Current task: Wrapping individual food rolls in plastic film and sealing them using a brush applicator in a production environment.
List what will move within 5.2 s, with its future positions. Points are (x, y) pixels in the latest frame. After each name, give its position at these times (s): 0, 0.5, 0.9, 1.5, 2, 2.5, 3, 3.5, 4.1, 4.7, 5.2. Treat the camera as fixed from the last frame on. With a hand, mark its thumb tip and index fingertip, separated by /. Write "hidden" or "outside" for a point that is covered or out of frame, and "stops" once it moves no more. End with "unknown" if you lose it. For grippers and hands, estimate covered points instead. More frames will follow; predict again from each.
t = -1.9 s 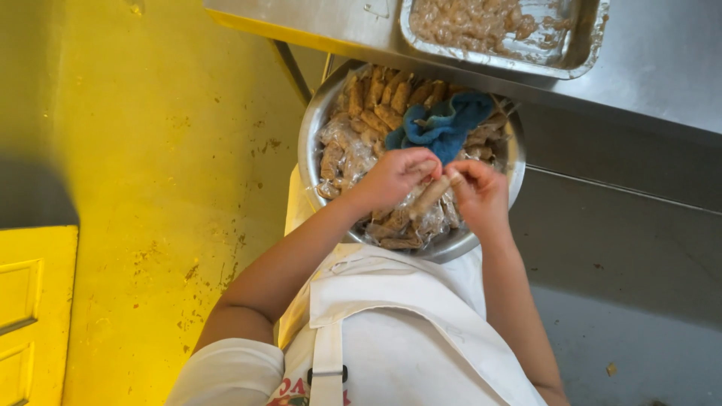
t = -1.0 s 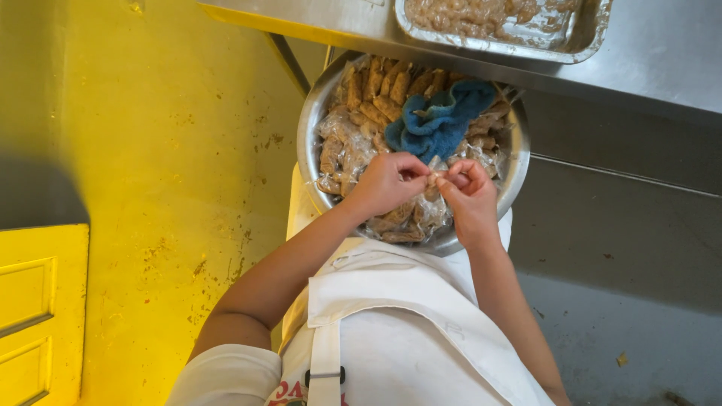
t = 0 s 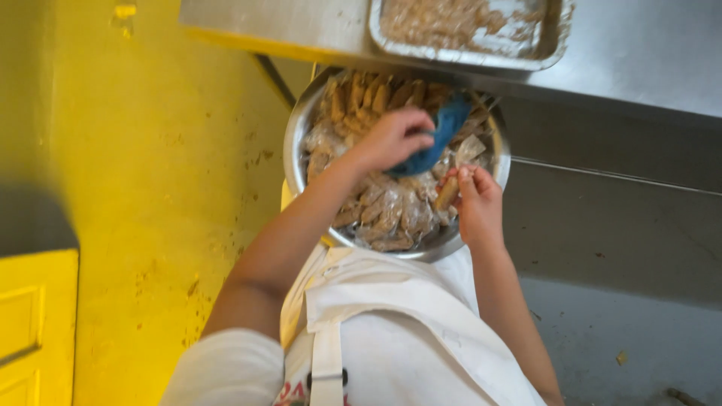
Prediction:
blue cloth: (440, 133) (457, 151) (424, 144) stops
plastic-wrapped meat roll: (447, 193) (457, 208) (426, 173) hidden hidden hidden hidden hidden hidden hidden hidden
plastic-wrapped meat roll: hidden hidden hidden hidden hidden (393, 190) (402, 200) (398, 223) (430, 220) (462, 217) (431, 206)
left hand: (432, 143)/(433, 133) (463, 123)/(463, 133) (433, 194)/(444, 174) (447, 167)/(457, 165) (367, 166)/(375, 159) (390, 200)/(381, 181) (422, 170)/(430, 171) (382, 120)/(390, 135) (402, 195)/(402, 194) (356, 96)/(385, 32) (408, 180)/(412, 132)
right hand: (464, 170)/(454, 173) (454, 182)/(442, 193) (469, 173)/(478, 156) (438, 173)/(495, 134) (442, 185)/(446, 168) (417, 167)/(402, 172) (411, 178)/(405, 187) (408, 196)/(402, 204) (413, 199)/(418, 211) (467, 197)/(454, 208) (425, 177)/(426, 182)

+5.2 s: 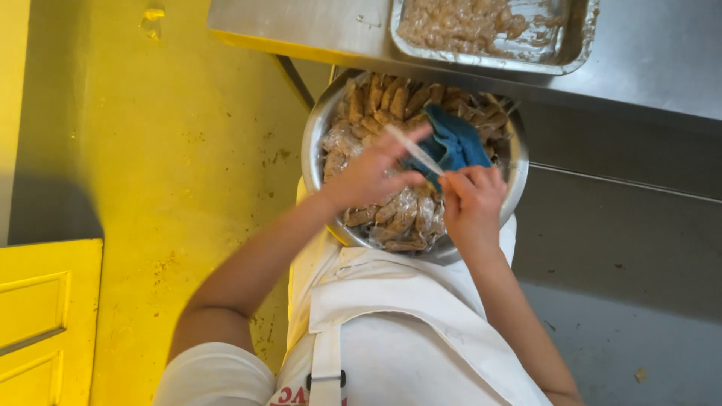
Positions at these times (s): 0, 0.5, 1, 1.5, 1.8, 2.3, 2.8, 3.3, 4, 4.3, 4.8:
plastic-wrapped meat roll: (447, 207) (418, 196) (417, 203) (422, 198) (451, 212) (471, 210) (470, 197) hidden hidden hidden hidden
plastic-wrapped meat roll: hidden hidden hidden hidden hidden hidden hidden hidden (409, 201) (411, 217) (445, 221)
left hand: (425, 181)/(431, 133) (427, 172)/(432, 177) (429, 203)/(428, 198) (430, 199)/(429, 194) (462, 172)/(465, 166) (473, 187)/(477, 178) (481, 222)/(480, 155) (439, 131)/(442, 130) (413, 150)/(424, 154) (395, 117)/(404, 132) (429, 191)/(454, 171)
right hand: (443, 179)/(443, 184) (424, 190)/(427, 184) (437, 194)/(440, 183) (435, 199)/(433, 188) (467, 188)/(460, 185) (473, 188)/(469, 195) (496, 190)/(489, 184) (413, 213)/(404, 209) (413, 165)/(403, 167) (423, 186)/(417, 191) (432, 183)/(422, 185)

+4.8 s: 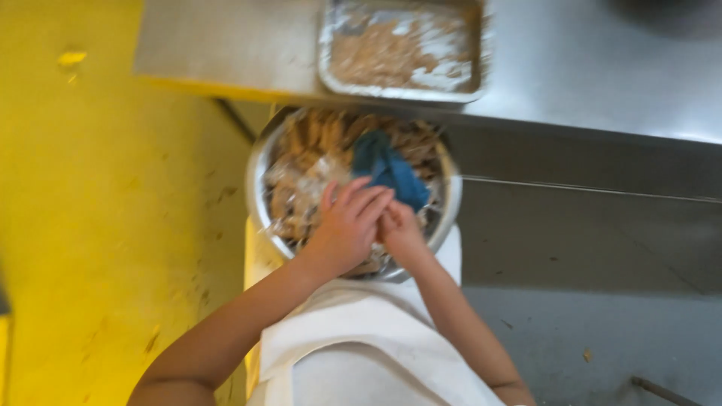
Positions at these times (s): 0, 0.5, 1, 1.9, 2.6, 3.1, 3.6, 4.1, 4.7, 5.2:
blue cloth: (388, 170) (388, 170) (388, 170) (388, 170) (388, 170) (388, 170) (388, 170) (372, 183) stops
plastic-wrapped meat roll: (392, 243) (426, 242) (464, 241) (379, 190) hidden hidden (414, 221) (414, 226) (389, 205) hidden
left hand: (373, 216)/(392, 195) (386, 219)/(396, 199) (393, 127)/(388, 126) (370, 188)/(378, 192) (377, 210)/(377, 210) (378, 228)/(380, 220) (424, 180)/(420, 174) (409, 203)/(405, 194) (376, 219)/(391, 211) (320, 181)/(321, 167)
right hand: (378, 207)/(368, 211) (392, 215)/(382, 216) (468, 219)/(460, 233) (393, 188)/(390, 188) (388, 205)/(383, 205) (379, 226)/(385, 217) (424, 200)/(415, 200) (411, 209)/(406, 213) (431, 200)/(427, 189) (343, 222)/(330, 225)

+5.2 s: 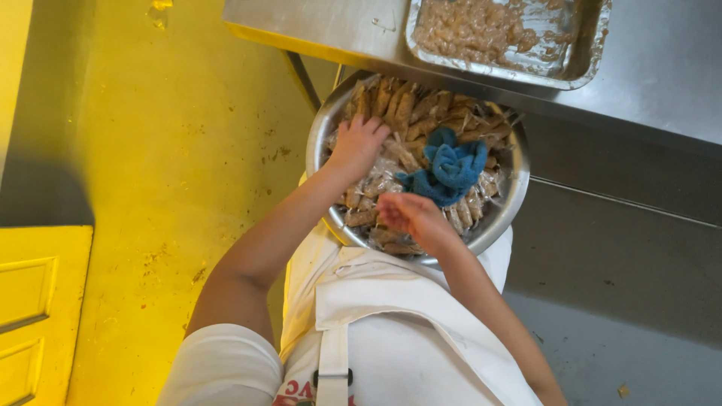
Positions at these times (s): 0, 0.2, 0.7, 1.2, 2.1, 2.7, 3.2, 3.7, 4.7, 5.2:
blue cloth: (448, 167) (448, 167) (448, 167) (448, 167) (448, 167) (448, 167) (448, 167) (448, 167) (448, 167) (473, 176)
plastic-wrapped meat roll: hidden hidden (405, 203) (419, 191) (478, 209) (519, 222) (433, 159) (426, 194) (467, 215) (486, 224)
left hand: (380, 149)/(385, 135) (406, 175)/(407, 170) (421, 133)/(424, 135) (438, 155)/(445, 166) (414, 196)/(423, 192) (435, 52)/(475, 10) (447, 184)/(456, 196) (439, 197)/(439, 182) (455, 212)/(449, 209) (485, 189)/(480, 179)
right hand: (397, 196)/(382, 196) (419, 159)/(408, 158) (429, 175)/(419, 175) (435, 170)/(427, 174) (433, 198)/(438, 211) (534, 197)/(515, 211) (467, 159)/(461, 159) (445, 196)/(445, 193) (455, 211)/(453, 205) (505, 205)/(499, 202)

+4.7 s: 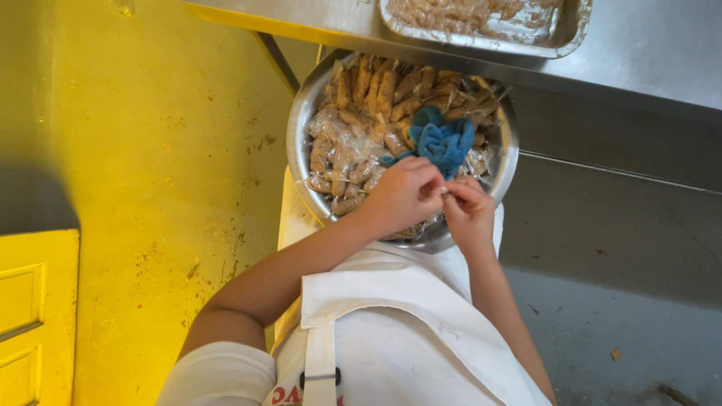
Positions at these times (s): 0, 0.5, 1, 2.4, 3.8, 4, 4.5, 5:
blue cloth: (440, 142) (457, 157) (467, 181) (453, 180) stops
plastic-wrapped meat roll: (457, 196) (477, 204) (484, 210) hidden hidden hidden hidden hidden
plastic-wrapped meat roll: hidden hidden hidden (393, 190) hidden (536, 215) (479, 198) (431, 184)
left hand: (443, 194)/(438, 191) (473, 168)/(468, 158) (481, 161)/(481, 156) (418, 143)/(428, 132) (452, 167)/(454, 154) (451, 20)/(452, 8) (449, 151)/(455, 124) (444, 150)/(443, 166)
right hand: (445, 192)/(442, 186) (495, 183)/(489, 181) (478, 200)/(473, 193) (414, 145)/(403, 162) (480, 184)/(472, 193) (550, 186)/(534, 201) (450, 154)/(448, 157) (449, 166)/(448, 162)

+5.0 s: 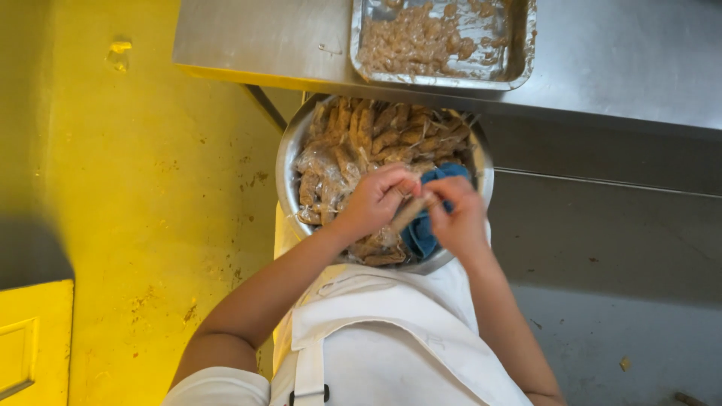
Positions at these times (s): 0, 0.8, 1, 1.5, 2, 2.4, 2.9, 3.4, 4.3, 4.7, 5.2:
plastic-wrapped meat roll: (408, 212) (427, 223) (440, 211) (435, 223) (433, 224) (431, 221) (436, 220) (433, 218) (406, 201) (413, 206) hidden
left hand: (415, 181)/(417, 195) (384, 159)/(389, 121) (416, 218)/(432, 198) (346, 77)/(343, 52) (345, 90)/(344, 66) (342, 86)/(356, 76) (342, 141)/(352, 135) (379, 187)/(383, 181) (318, 47)/(324, 40) (376, 144)/(384, 131) (407, 211)/(405, 210)
right hand: (424, 194)/(422, 190) (453, 215)/(449, 218) (466, 206)/(461, 206) (454, 214)/(447, 216) (448, 216)/(443, 219) (444, 214)/(439, 216) (450, 212)/(446, 213) (445, 210)/(445, 210) (434, 191)/(429, 191) (439, 205)/(435, 201) (414, 209)/(411, 205)

